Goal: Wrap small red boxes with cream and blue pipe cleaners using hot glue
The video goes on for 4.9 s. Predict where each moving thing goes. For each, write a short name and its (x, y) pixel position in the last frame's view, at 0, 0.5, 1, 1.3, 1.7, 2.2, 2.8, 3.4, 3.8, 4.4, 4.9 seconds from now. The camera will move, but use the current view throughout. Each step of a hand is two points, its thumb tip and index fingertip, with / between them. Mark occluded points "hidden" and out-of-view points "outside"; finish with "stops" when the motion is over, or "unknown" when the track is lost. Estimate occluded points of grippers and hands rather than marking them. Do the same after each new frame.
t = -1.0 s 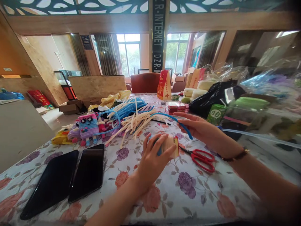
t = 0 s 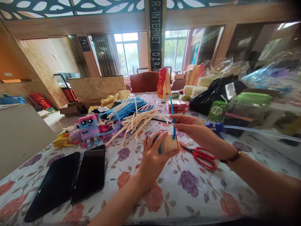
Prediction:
left hand: (171, 151)/(180, 152) (172, 152)/(180, 152) (172, 152)/(180, 152) (174, 153)/(180, 151) (173, 153)/(179, 147) (172, 154)/(180, 149) (173, 153)/(177, 142) (170, 150)/(176, 137) (174, 152)/(171, 134) (172, 151)/(171, 135) (171, 152)/(175, 141)
right hand: (174, 125)/(169, 117) (173, 126)/(168, 119) (173, 127)/(167, 118) (171, 128)/(166, 118) (172, 127)/(167, 117) (171, 131)/(165, 121) (171, 129)/(165, 119) (171, 128)/(166, 119) (171, 128)/(165, 122) (171, 128)/(167, 124) (171, 126)/(169, 123)

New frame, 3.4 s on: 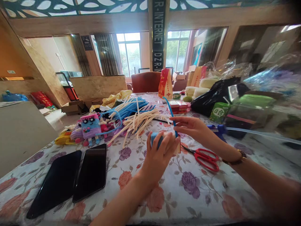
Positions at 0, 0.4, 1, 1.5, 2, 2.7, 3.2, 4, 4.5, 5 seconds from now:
blue pipe cleaner: (171, 112) (171, 116) (174, 118) (175, 115) (177, 115) (178, 114) (180, 115) (172, 116) stops
left hand: (172, 150)/(179, 138) (176, 153)/(173, 135) (174, 151)/(174, 135) (173, 153)/(177, 141) (172, 152)/(177, 142) (171, 151)/(177, 142) (166, 148)/(176, 141) (166, 148)/(178, 139) stops
right hand: (173, 129)/(168, 120) (173, 128)/(168, 122) (173, 129)/(169, 124) (173, 126)/(171, 123) (174, 125)/(171, 121) (174, 127)/(173, 120) (174, 127)/(174, 121) (175, 136)/(169, 122) stops

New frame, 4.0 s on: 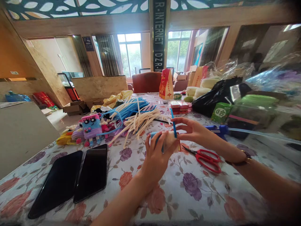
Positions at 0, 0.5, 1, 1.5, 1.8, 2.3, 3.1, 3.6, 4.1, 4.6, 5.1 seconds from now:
small red box wrapped in pipe cleaners: (168, 141) (168, 141) (167, 141) (167, 142) (167, 141) (167, 142) (168, 142) (168, 143) (169, 143) (171, 144) (174, 146)
blue pipe cleaner: (173, 117) (172, 117) (171, 117) (171, 117) (172, 117) (173, 116) (177, 113) (178, 112) (175, 115) (179, 120) (212, 121)
left hand: (167, 149)/(179, 140) (167, 149)/(180, 141) (168, 149)/(180, 140) (166, 149)/(179, 140) (167, 149)/(179, 140) (167, 150)/(176, 139) (165, 149)/(176, 139) (164, 150)/(176, 140) (166, 149)/(175, 138) (166, 150)/(172, 133) (168, 151)/(172, 135)
right hand: (176, 137)/(170, 122) (176, 137)/(170, 122) (176, 138)/(170, 123) (174, 137)/(170, 124) (174, 137)/(170, 124) (175, 133)/(171, 123) (172, 130)/(173, 122) (173, 130)/(174, 122) (174, 129)/(171, 124) (175, 128)/(174, 129) (181, 131)/(175, 132)

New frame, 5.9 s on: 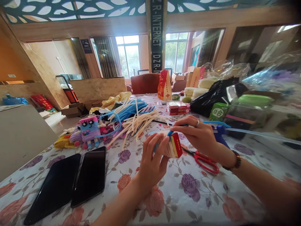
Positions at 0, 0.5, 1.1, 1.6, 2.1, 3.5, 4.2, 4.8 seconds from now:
small red box wrapped in pipe cleaners: (170, 145) (170, 146) (171, 146) (172, 149) (175, 152) (172, 148) (172, 150) (175, 152)
blue pipe cleaner: (208, 122) (208, 124) (203, 119) (200, 116) (204, 117) (172, 133) (172, 135) (174, 138)
left hand: (166, 152)/(170, 138) (164, 152)/(171, 140) (166, 155)/(170, 138) (170, 159)/(172, 139) (171, 160)/(176, 141) (168, 157)/(172, 140) (170, 159)/(173, 141) (171, 161)/(175, 145)
right hand: (182, 127)/(171, 132) (177, 129)/(169, 132) (180, 132)/(171, 131) (183, 130)/(174, 133) (183, 127)/(175, 133) (175, 129)/(169, 131) (180, 132)/(172, 134) (182, 136)/(176, 137)

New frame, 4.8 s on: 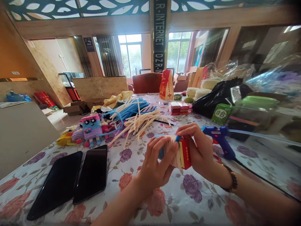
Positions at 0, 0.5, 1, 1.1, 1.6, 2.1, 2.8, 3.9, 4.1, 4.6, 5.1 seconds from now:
small red box wrapped in pipe cleaners: (178, 153) (179, 155) (179, 156) (179, 155) (178, 153) (174, 149) (166, 142) (160, 136) stops
blue pipe cleaner: (178, 138) (178, 143) (179, 145) (178, 144) (178, 142) (174, 137) (192, 136) (201, 169) (200, 172) (202, 172) (199, 174)
left hand: (173, 161)/(179, 145) (177, 163)/(178, 152) (178, 164)/(179, 154) (177, 163)/(179, 154) (176, 160)/(177, 151) (173, 157)/(175, 145) (168, 152)/(163, 136) (167, 138)/(158, 130) (168, 139)/(159, 127) (166, 141)/(159, 130) (164, 141)/(159, 131)
right hand: (185, 136)/(179, 137) (187, 142)/(180, 143) (186, 143)/(181, 145) (185, 143)/(181, 146) (185, 137)/(181, 144) (182, 133)/(175, 136) (174, 137)/(170, 136) (170, 138)/(170, 141) (169, 138)/(169, 141) (170, 143)/(170, 143) (168, 144)/(169, 142)

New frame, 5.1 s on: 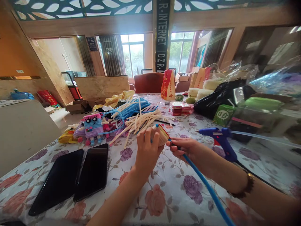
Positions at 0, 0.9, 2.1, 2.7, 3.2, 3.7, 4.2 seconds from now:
small red box wrapped in pipe cleaners: (160, 136) (164, 137) (168, 138) (171, 140) stops
blue pipe cleaner: (200, 175) (201, 171) (189, 170) (195, 173) (193, 173) (197, 173) (193, 173)
left hand: (165, 141)/(160, 131) (171, 145)/(161, 127) (163, 136)/(160, 124) (163, 138)/(161, 129) (165, 140)/(160, 133) (164, 139)/(161, 131) (162, 139)/(159, 135)
right hand: (169, 143)/(170, 142) (166, 143)/(169, 118) (170, 144)/(166, 127) (171, 146)/(168, 128) stops

